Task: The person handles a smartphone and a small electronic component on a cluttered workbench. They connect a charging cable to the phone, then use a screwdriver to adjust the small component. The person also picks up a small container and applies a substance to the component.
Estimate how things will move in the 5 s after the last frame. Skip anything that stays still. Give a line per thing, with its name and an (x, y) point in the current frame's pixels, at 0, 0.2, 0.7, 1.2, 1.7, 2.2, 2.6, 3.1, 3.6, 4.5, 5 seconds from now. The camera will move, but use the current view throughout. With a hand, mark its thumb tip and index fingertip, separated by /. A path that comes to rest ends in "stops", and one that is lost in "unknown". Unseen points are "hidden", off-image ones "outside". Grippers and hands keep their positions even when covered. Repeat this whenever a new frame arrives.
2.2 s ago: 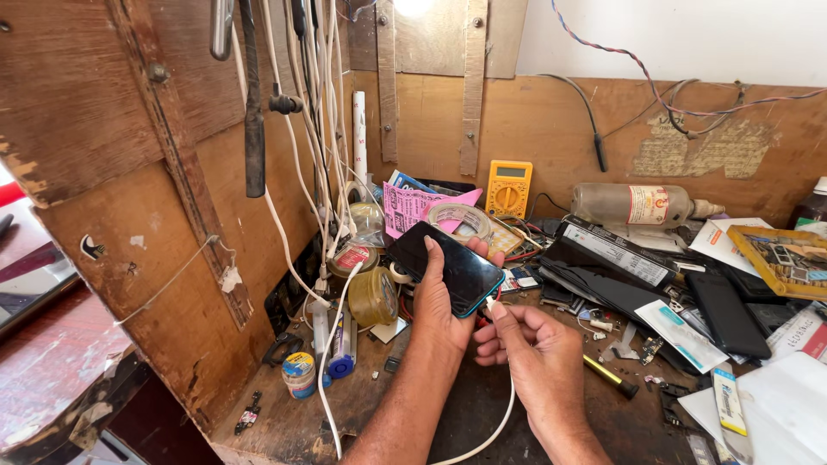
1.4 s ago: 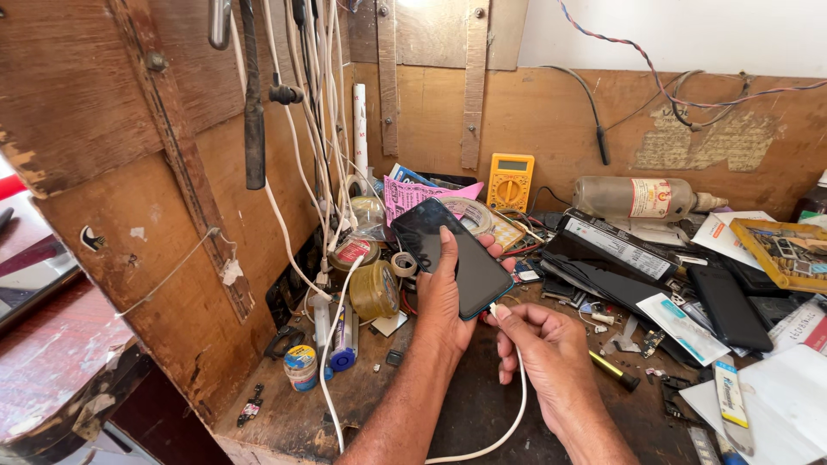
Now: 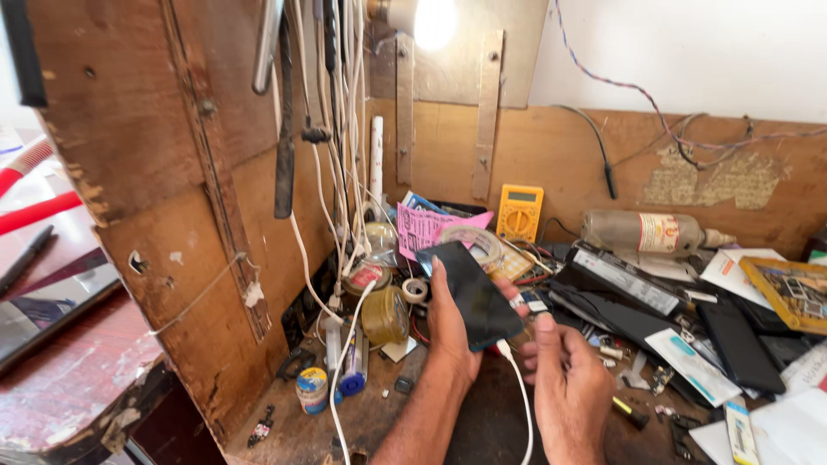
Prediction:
black smartphone with teal edge: (470, 294) (482, 287) (450, 273) (456, 283) (427, 230) (414, 243) (410, 250) (418, 268) (386, 253) stops
white charging cable: (527, 413) (520, 402) (463, 397) (465, 401) (429, 366) (415, 367) (410, 375) (385, 395) stops
small circuit board: (660, 380) (660, 380) (660, 380) (660, 380) (660, 380) (660, 380) (660, 380) (660, 380) (660, 380) (660, 380) (640, 423)
yellow screwdriver with black cap: (627, 411) (627, 411) (627, 411) (627, 411) (627, 411) (627, 411) (627, 411) (627, 411) (638, 456) (560, 430) (560, 430)
left hand: (432, 264)/(487, 267) (434, 250)/(499, 261) (410, 242)/(473, 253) (412, 254)/(475, 266) (391, 191)/(422, 208) (408, 207)/(410, 210) (401, 206)/(380, 208) (418, 222)/(387, 220) (497, 285)/(501, 264) (540, 360)/(534, 334) (475, 332)/(477, 320)
right hand: (544, 322)/(532, 333) (571, 317)/(549, 327) (554, 326)/(530, 344) (526, 326)/(507, 350) (524, 329)/(507, 351) (519, 328)/(504, 353) (522, 333)/(506, 356) (521, 340)/(508, 362) (584, 349)/(576, 345) (549, 360)/(557, 360) (657, 438)/(633, 410)

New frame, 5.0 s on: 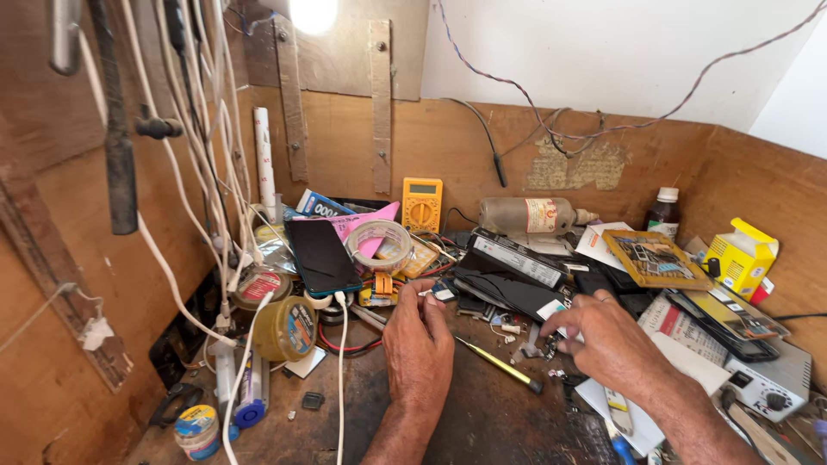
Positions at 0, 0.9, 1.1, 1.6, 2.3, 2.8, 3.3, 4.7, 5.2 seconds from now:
small circuit board: (549, 346) (460, 328) (457, 324) (464, 330) (456, 327) (461, 329) stops
yellow screwdriver with black cap: (499, 364) (499, 364) (485, 354) (491, 330) hidden hidden hidden hidden hidden
left hand: (430, 298)/(430, 289) (450, 309)/(456, 310) (445, 304)/(449, 306) (451, 307)/(455, 308) (443, 313)/(448, 311) (447, 315)/(453, 318) (449, 313)/(454, 326) (441, 321)/(445, 312) (441, 322)/(445, 313)
right hand: (561, 351)/(544, 336) (471, 329)/(464, 325) (479, 332)/(485, 329) (504, 334)/(512, 332) (469, 328)/(464, 323) (476, 334)/(470, 325) (480, 334)/(476, 329) (472, 348)/(469, 334) (484, 335)/(475, 327)

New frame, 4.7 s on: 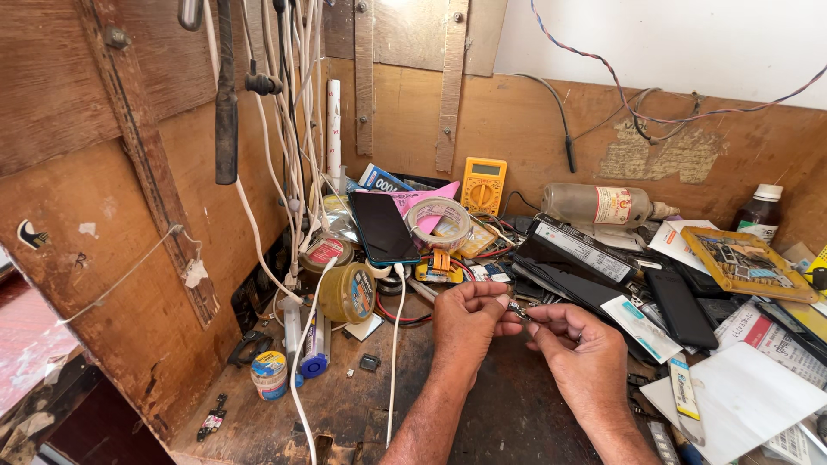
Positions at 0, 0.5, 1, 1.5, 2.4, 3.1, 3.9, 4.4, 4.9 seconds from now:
left hand: (502, 296)/(506, 289) (503, 298)/(506, 290) (509, 302)/(510, 292) (508, 303)/(511, 291) (517, 311)/(522, 289) (507, 302)/(517, 295) (509, 294)/(515, 296) (515, 294)/(516, 307) (502, 275)/(496, 288)
right hand: (533, 327)/(530, 313) (546, 314)/(537, 307) (540, 321)/(538, 312) (539, 326)/(536, 317) (544, 322)/(543, 308) (535, 325)/(534, 314) (535, 324)/(534, 314) (545, 315)/(542, 317) (533, 318)/(543, 324)

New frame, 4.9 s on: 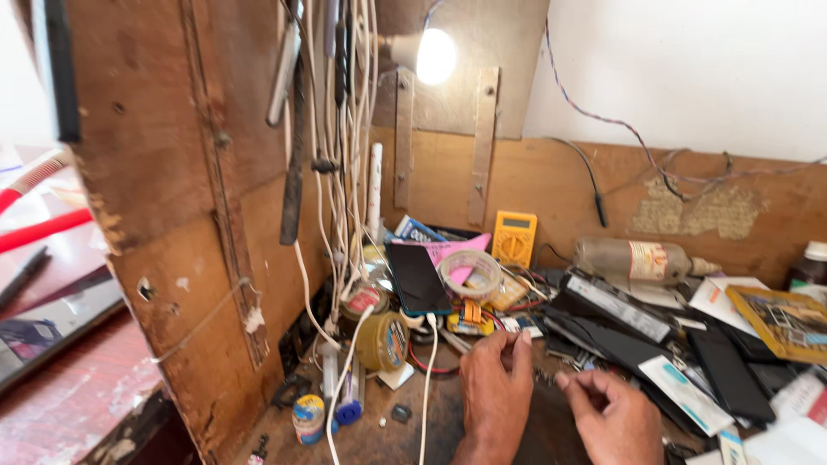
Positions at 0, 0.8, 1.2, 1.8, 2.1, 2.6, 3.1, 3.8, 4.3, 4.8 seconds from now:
small circuit board: (545, 380) (569, 404) stops
roll of clear tape: (470, 274) (488, 263) (506, 238) (577, 313) (598, 345) (597, 358) (583, 364) (581, 368) stops
left hand: (529, 336)/(523, 348) (512, 290)/(509, 280) (525, 260)/(521, 251) (580, 321)/(575, 315) (594, 357)/(586, 343) (593, 371)/(592, 360) (589, 376)/(579, 361) (583, 374)/(577, 366) (584, 379)/(573, 371) (584, 386)/(573, 385)
right hand: (562, 378)/(572, 385) (583, 370)/(591, 373) (595, 374)/(601, 375) (621, 369)/(620, 355) (631, 364)/(621, 354) (611, 367)/(611, 363) (600, 371)/(596, 370) (597, 373)/(593, 373) (590, 376)/(590, 380) (591, 381)/(592, 382)

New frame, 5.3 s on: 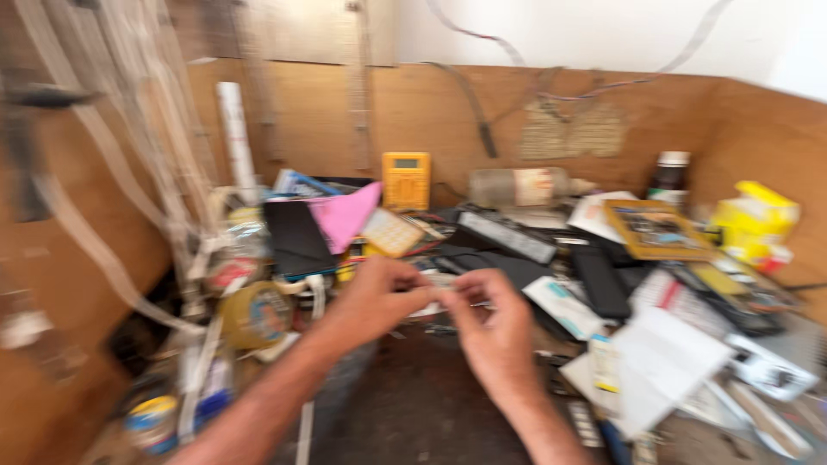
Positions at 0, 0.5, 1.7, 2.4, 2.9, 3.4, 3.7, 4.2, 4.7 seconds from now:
roll of clear tape: (434, 289) (434, 294) (431, 294) (412, 233) (371, 212) (360, 225) stops
small piece of clear tape: hidden hidden hidden (467, 278) (454, 277) (455, 284) (447, 289) (435, 294) (435, 305)
left hand: (435, 294)/(429, 302) (433, 302)/(431, 305) (423, 307)/(426, 303) (400, 241)/(399, 231) (370, 227)/(377, 217) (410, 262)/(413, 239) (418, 296)/(415, 280) (420, 299)/(410, 276) (423, 314)/(401, 275)
right hand: (445, 294)/(453, 289) (449, 302)/(452, 303) (435, 303)/(438, 302) (491, 275)/(470, 285) (466, 270)/(458, 283) (469, 278)/(463, 285) (470, 286)/(456, 294) (457, 288)/(441, 298) (448, 303)/(449, 296)

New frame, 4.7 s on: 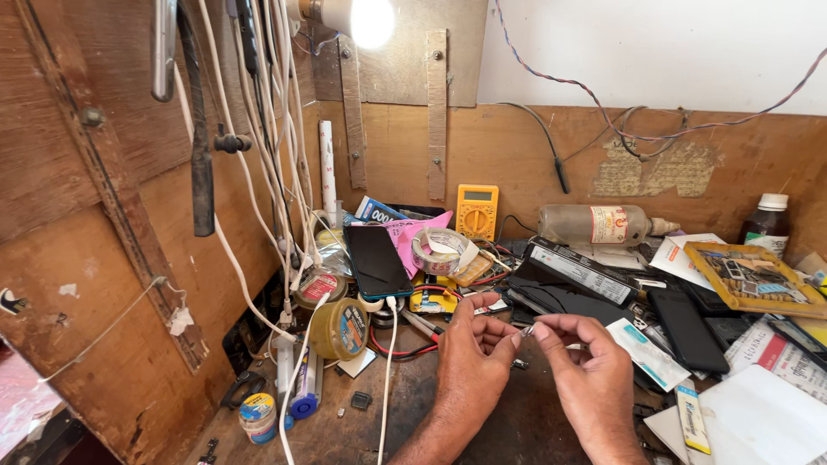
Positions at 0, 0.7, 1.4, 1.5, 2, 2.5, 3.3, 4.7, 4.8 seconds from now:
small circuit board: (519, 364) (519, 364) (520, 366) (519, 365) (512, 339) (505, 350) (505, 356) (502, 362) (502, 363)
small piece of clear tape: (527, 331) (527, 338) (542, 332) (542, 333) (541, 331) (523, 345) (507, 358) hidden hidden
left hand: (517, 339)/(495, 300) (504, 349)/(499, 316) (516, 376)/(515, 357) (517, 374)/(514, 353) (518, 340)/(509, 330) (487, 335)/(494, 334) (490, 343)/(497, 336) (491, 349)/(496, 344) (491, 349)/(497, 344)
right hand: (541, 330)/(540, 324) (538, 343)/(542, 343) (554, 334)/(557, 336) (555, 335)/(557, 337) (554, 330)/(553, 332) (532, 341)/(528, 345) (513, 356)/(517, 361) (503, 366)/(516, 368) (503, 367)/(515, 368)

